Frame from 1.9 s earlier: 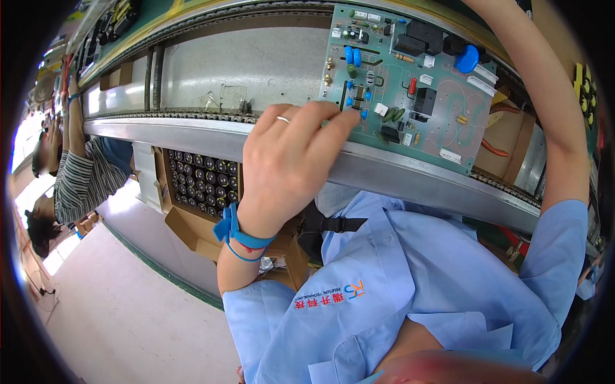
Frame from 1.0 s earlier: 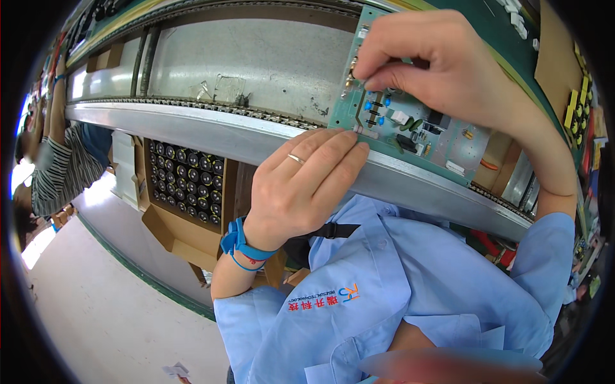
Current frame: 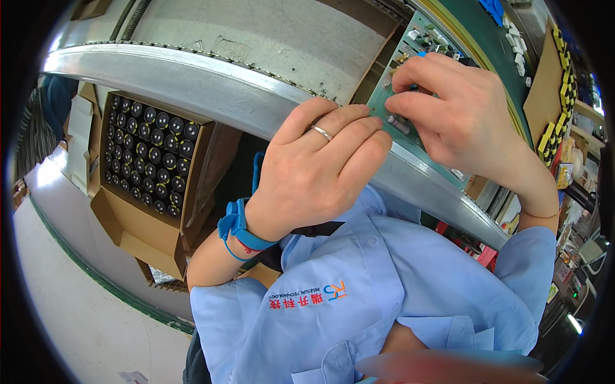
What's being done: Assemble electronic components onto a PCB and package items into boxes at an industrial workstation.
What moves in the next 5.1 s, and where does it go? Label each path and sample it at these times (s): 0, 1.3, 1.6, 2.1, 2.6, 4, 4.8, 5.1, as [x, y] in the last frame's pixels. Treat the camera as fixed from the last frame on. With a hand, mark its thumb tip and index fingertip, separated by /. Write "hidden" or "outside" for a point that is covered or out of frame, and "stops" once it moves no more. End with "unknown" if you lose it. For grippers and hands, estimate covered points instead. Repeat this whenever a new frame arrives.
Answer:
yellow transformer: hidden [542, 135] [544, 136] [545, 155] [524, 136] [461, 102] [453, 103] [447, 103]
left hand: [366, 143]/[378, 136] [348, 129]/[360, 124] [349, 129]/[365, 124] [359, 132]/[373, 125] [360, 137]/[373, 126] [370, 148]/[378, 137] [370, 145]/[378, 132] [342, 144]/[358, 133]
right hand: [420, 110]/[406, 103] [536, 161]/[539, 138] [541, 159]/[542, 139] [544, 167]/[549, 145] [511, 161]/[527, 116] [465, 126]/[473, 85] [461, 138]/[463, 92] [454, 130]/[455, 83]

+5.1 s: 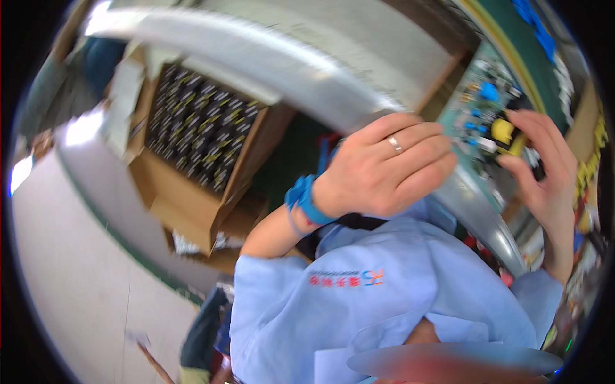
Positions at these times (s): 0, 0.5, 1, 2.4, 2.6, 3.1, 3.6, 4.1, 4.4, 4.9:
black cylindrical capacitor: hidden hidden hidden [481, 231] [498, 251] [537, 175] [536, 183] stops
black cylindrical capacitor: hidden hidden hidden [442, 251] [471, 265] [474, 244] [477, 234] [488, 242] [509, 188] [507, 181]
black cylindrical capacitor: hidden hidden hidden [441, 288] [457, 295] [449, 268] [460, 262] [466, 268] [467, 259] [468, 255]
left hand: [419, 152]/[435, 146] [216, 85]/[210, 81] [239, 86]/[223, 79] [450, 281]/[464, 234] [477, 283]/[496, 253] [487, 238]/[486, 232] [495, 240]/[485, 212] [499, 242]/[494, 220] [484, 291]/[499, 245] [483, 284]/[494, 238]
right hand: [507, 159]/[514, 118] [536, 178]/[544, 145] [537, 186]/[545, 160] [497, 239]/[507, 227] [499, 245]/[503, 233] [532, 187]/[542, 164] [525, 195]/[543, 176] [494, 264]/[504, 234] [519, 216]/[526, 203] [519, 203]/[527, 187]

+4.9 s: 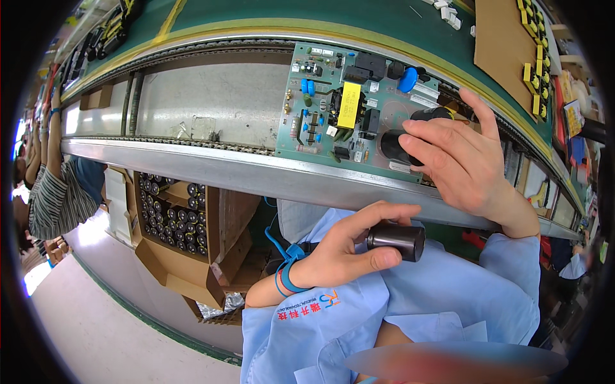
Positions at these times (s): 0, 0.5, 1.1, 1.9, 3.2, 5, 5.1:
green circuit board: [359, 109] [359, 109] [359, 109] [359, 109] [359, 109] [501, 165] [506, 168]
black cylindrical capacitor: [396, 240] [388, 229] [437, 163] [436, 156] [534, 199] stops
left hand: [401, 268]/[415, 212] [365, 220]/[402, 197] [284, 153]/[264, 124] [276, 134]/[267, 121] [383, 163]/[391, 146] [283, 12]/outside [277, 10]/outside
right hand: [425, 160]/[412, 140] [417, 215]/[410, 165] [458, 181]/[449, 157] [458, 174]/[437, 151] [409, 191]/[377, 168] [432, 207]/[444, 180] [437, 208]/[450, 183]

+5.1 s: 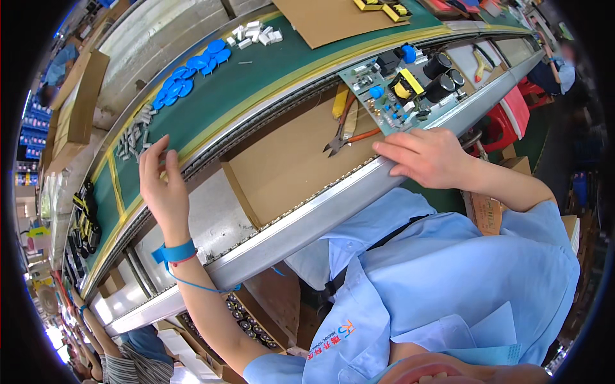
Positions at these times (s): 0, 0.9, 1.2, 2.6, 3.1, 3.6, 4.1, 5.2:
green circuit board: [405, 89] [485, 58] [496, 52] hidden hidden hidden hidden hidden
left hand: [171, 152]/[168, 139] [167, 161]/[167, 149] [168, 162]/[168, 150] [217, 128]/[220, 117] [205, 128]/[209, 120] [204, 130]/[209, 122] [207, 126]/[210, 119] [101, 224]/[87, 220]
right hand: [395, 172]/[381, 147] [477, 98]/[475, 89] [490, 86]/[486, 78] [223, 65]/[210, 57] [251, 52]/[243, 38] [261, 53]/[251, 47] [237, 63]/[223, 56] [217, 87]/[191, 86]

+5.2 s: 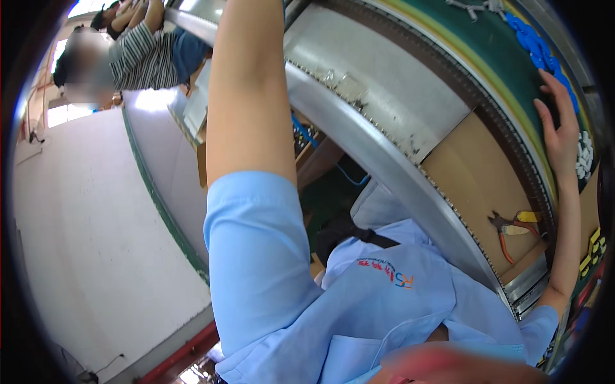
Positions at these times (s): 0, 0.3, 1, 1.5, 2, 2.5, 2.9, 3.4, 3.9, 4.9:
black cylindrical capacitor: hidden hidden [246, 114] [274, 117] [290, 115] [290, 117] [290, 117] hidden hidden hidden
black cylindrical capacitor: hidden hidden [245, 133] [253, 127] [261, 123] [267, 119] [275, 122] hidden hidden hidden
left hand: outside outside [225, 119]/[240, 102] [280, 117]/[272, 112] [294, 127]/[281, 119] [283, 121]/[280, 114] [286, 126]/[276, 113] [230, 63]/[229, 63] outside outside
right hand: [542, 102]/[542, 74] [539, 104]/[538, 76] [544, 104]/[543, 78] [542, 102]/[542, 76] [541, 102]/[539, 77] [540, 104]/[537, 84] [540, 101]/[537, 82] [536, 115]/[537, 98] [534, 114]/[535, 98] [529, 109]/[531, 98]

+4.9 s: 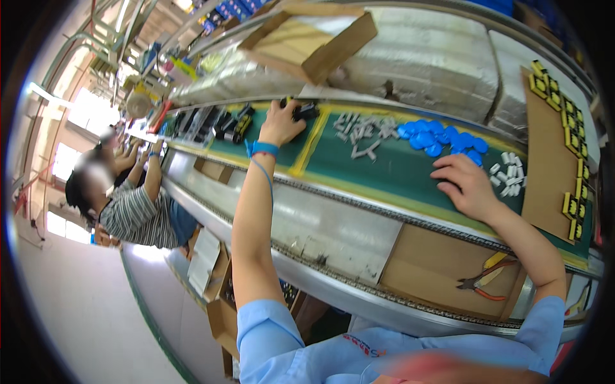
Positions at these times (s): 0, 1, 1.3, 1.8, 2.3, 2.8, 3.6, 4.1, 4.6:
black cylindrical capacitor: hidden [346, 137] [419, 174] [439, 168] [460, 163] [462, 168] [465, 175] stops
black cylindrical capacitor: hidden [334, 112] [411, 145] [433, 146] [433, 156] [450, 176] [448, 170] [447, 169] [450, 162]
black cylindrical capacitor: hidden [310, 99] [384, 128] [403, 136] [401, 142] [423, 163] [428, 168] [428, 168] hidden
black cylindrical capacitor: hidden [320, 145] [390, 178] [417, 174] [407, 179] [416, 197] [392, 159] [391, 159] hidden
left hand: [302, 122]/[298, 103] [316, 114]/[327, 106] [387, 137]/[411, 137] [409, 132]/[427, 138] [395, 137]/[421, 144] [431, 173]/[433, 168] [403, 173]/[410, 136] [406, 172]/[405, 136] [439, 175]/[447, 140]
right hand: [444, 187]/[441, 177] [439, 187]/[435, 170] [442, 177]/[434, 141] [448, 165]/[440, 153] [457, 180]/[448, 141] [445, 190]/[441, 161] [448, 189]/[444, 155] [448, 194]/[447, 145] [451, 194]/[450, 144]

